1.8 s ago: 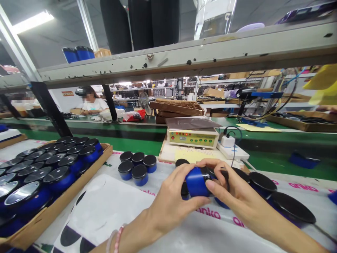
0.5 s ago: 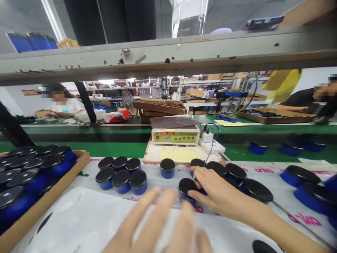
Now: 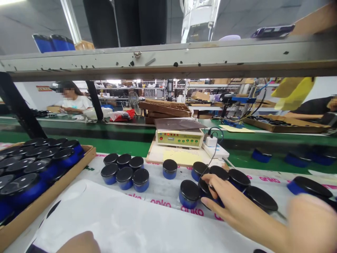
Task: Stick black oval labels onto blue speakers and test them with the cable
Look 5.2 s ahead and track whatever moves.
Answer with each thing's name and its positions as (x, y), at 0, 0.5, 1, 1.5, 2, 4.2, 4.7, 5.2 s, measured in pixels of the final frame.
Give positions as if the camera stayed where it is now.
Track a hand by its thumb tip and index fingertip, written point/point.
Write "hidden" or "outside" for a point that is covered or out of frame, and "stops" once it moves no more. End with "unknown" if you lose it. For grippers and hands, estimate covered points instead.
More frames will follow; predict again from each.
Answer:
blue speaker with black top: (170, 169) (176, 168) (187, 170) stops
blue speaker with black top: (189, 193) (189, 193) (189, 193) (189, 188) stops
blue speaker with black top: hidden hidden hidden hidden (254, 156) hidden (204, 232) (172, 173)
black test cable: (213, 156) (285, 186) (239, 163) (237, 164) (258, 172) hidden hidden (273, 177)
right hand: (207, 197)/(205, 185) (268, 145)/(275, 149) (253, 178)/(261, 182) (244, 175)/(250, 181) (249, 147)/(254, 145) unknown

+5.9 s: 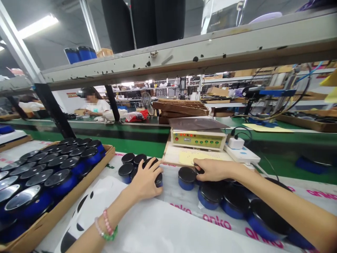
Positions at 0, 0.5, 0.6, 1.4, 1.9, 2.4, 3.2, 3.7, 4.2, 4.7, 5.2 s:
blue speaker with black top: (187, 177) (187, 177) (187, 177) (199, 174) (206, 172) (207, 173) (209, 176) stops
blue speaker with black top: (210, 195) (210, 195) (210, 195) (212, 193) (215, 206) (215, 206) (247, 204) (230, 222) (212, 203) stops
blue speaker with black top: (200, 169) (181, 157) (177, 154) (202, 167) (220, 175) (229, 163) (224, 171) (228, 181) stops
blue speaker with black top: (249, 185) (249, 185) (249, 185) (249, 185) (249, 185) (249, 185) (249, 187) (249, 188) (252, 187) (228, 181) (228, 181)
blue speaker with black top: (235, 202) (235, 202) (235, 202) (235, 202) (235, 202) (235, 202) hidden hidden (241, 217) (239, 216) (238, 218)
blue speaker with black top: (266, 222) (266, 222) (266, 222) (266, 222) (266, 222) (266, 222) (266, 222) (266, 222) (266, 222) (269, 226) (271, 228)
blue speaker with black top: (157, 179) (167, 167) stops
black test cable: (269, 163) (250, 159) (249, 161) (274, 163) (291, 178) (291, 177) (292, 176) (300, 184) (311, 193) (323, 203) (335, 210)
left hand: (160, 187)/(165, 174) (188, 171)/(176, 143) (177, 168)/(165, 143) (219, 212)/(213, 178) (216, 184)/(214, 170) unknown
right hand: (197, 177)/(197, 172) (180, 154)/(185, 154) (173, 151)/(177, 152) (200, 167)/(203, 163) (216, 178)/(219, 175) (232, 168)/(234, 162) (220, 181)/(222, 178) (245, 189)/(249, 183) (248, 192)/(255, 187) (277, 236)/(279, 228) (265, 204)/(255, 184)

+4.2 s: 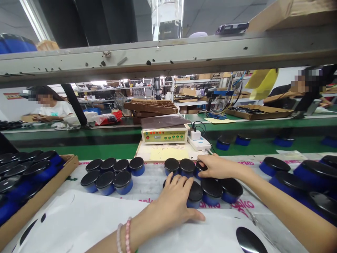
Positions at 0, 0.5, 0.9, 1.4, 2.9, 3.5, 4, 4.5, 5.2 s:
blue speaker with black top: (172, 167) (172, 167) (172, 167) (172, 167) (145, 178) (139, 181) stops
blue speaker with black top: (187, 167) (187, 167) (187, 167) (187, 167) (187, 167) (173, 167) stops
blue speaker with black top: (202, 168) (186, 167) stops
blue speaker with black top: (218, 168) (218, 168) (218, 168) (218, 166) (203, 171) stops
blue speaker with black top: (231, 190) (230, 190) (230, 190) (230, 191) (225, 189) (227, 183) (215, 168) stops
blue speaker with black top: hidden hidden hidden hidden hidden (212, 143) (212, 143) (213, 141) (259, 149)
black test cable: (230, 163) (235, 168) (241, 171) (230, 162) (215, 165) (220, 158) (210, 149) (225, 156) (246, 166)
left hand: (207, 220)/(194, 179) (197, 206)/(195, 181) (201, 176)/(195, 161) (201, 177)/(194, 161) (149, 184)/(145, 168) (178, 170)/(172, 158) (220, 207)/(211, 172) (221, 205)/(213, 175) (220, 204)/(212, 176)
right hand: (199, 173)/(203, 167) (213, 199)/(214, 194) (207, 178)/(203, 165) (213, 172)/(209, 163) (223, 133)/(235, 143) (220, 172)/(232, 176) (209, 158)/(217, 163) (210, 142)/(212, 140) (253, 148)/(259, 146)

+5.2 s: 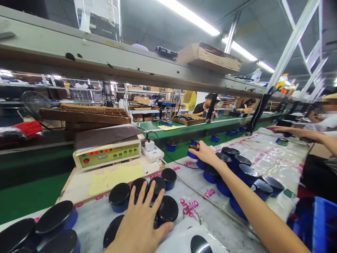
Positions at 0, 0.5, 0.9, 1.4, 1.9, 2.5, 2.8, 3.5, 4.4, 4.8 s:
blue speaker with black top: (171, 146) (171, 146) (171, 146) (168, 147) (213, 150) (228, 154) (229, 154) hidden hidden hidden
blue speaker with black top: (192, 143) (192, 143) (192, 143) (192, 143) (192, 143) (192, 143) (192, 143) (192, 143) (192, 143) (182, 145)
black test cable: (189, 167) (188, 166) (188, 165) (176, 166) (188, 162) (190, 164) (190, 164) (196, 187) (193, 190) (182, 168)
right hand: (191, 150)/(193, 148) (196, 149)/(200, 146) (194, 146)/(196, 143) (169, 146)/(171, 143) (209, 148)/(215, 144) (220, 157)/(223, 154) (225, 155)/(229, 155) (218, 193)/(222, 194) (225, 195)/(227, 199) (182, 144)/(185, 141)

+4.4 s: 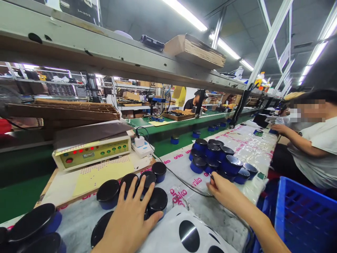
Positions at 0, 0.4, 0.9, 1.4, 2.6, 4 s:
blue speaker with black top: (108, 194) (108, 194) (108, 194) (108, 194) (113, 178) (26, 227)
blue speaker with black top: (130, 184) (130, 184) (130, 184) (131, 185) hidden (101, 197)
blue speaker with black top: (175, 139) (172, 139) (186, 147) hidden hidden hidden
black test cable: (182, 180) (172, 161) (176, 168) (176, 178) (132, 140) (149, 162)
right hand: (210, 182)/(211, 185) (172, 138)/(174, 135) (183, 144)/(186, 141) (172, 161)/(171, 154) (112, 178)/(108, 164) (150, 189)/(153, 179)

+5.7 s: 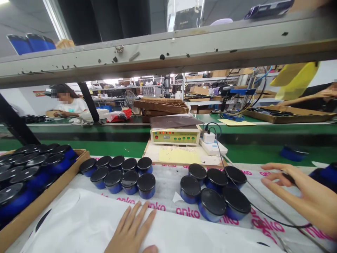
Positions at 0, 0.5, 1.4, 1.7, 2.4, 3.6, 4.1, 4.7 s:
blue speaker with black top: (216, 180) (216, 175) (215, 165) (216, 168) (219, 169) (214, 175) (214, 175) hidden
blue speaker with black top: (234, 178) (234, 178) (234, 178) (234, 178) (234, 178) (234, 178) (229, 158) (206, 169)
black test cable: (263, 213) (249, 197) (258, 195) (257, 197) (255, 195) (270, 181) (254, 179) (236, 163)
left hand: (154, 242)/(158, 211) (197, 194)/(195, 174) (207, 182)/(205, 168) (206, 182)/(204, 171) (207, 183)/(204, 167) (204, 182)/(196, 166) (209, 181)/(197, 156) (218, 186)/(207, 155)
right hand: (262, 179)/(261, 169) (211, 183)/(211, 180) (222, 173)/(213, 155) (224, 180)/(233, 172) (227, 180)/(249, 175) (280, 141)/(283, 147) (228, 167)/(224, 155) (215, 162)/(230, 166)

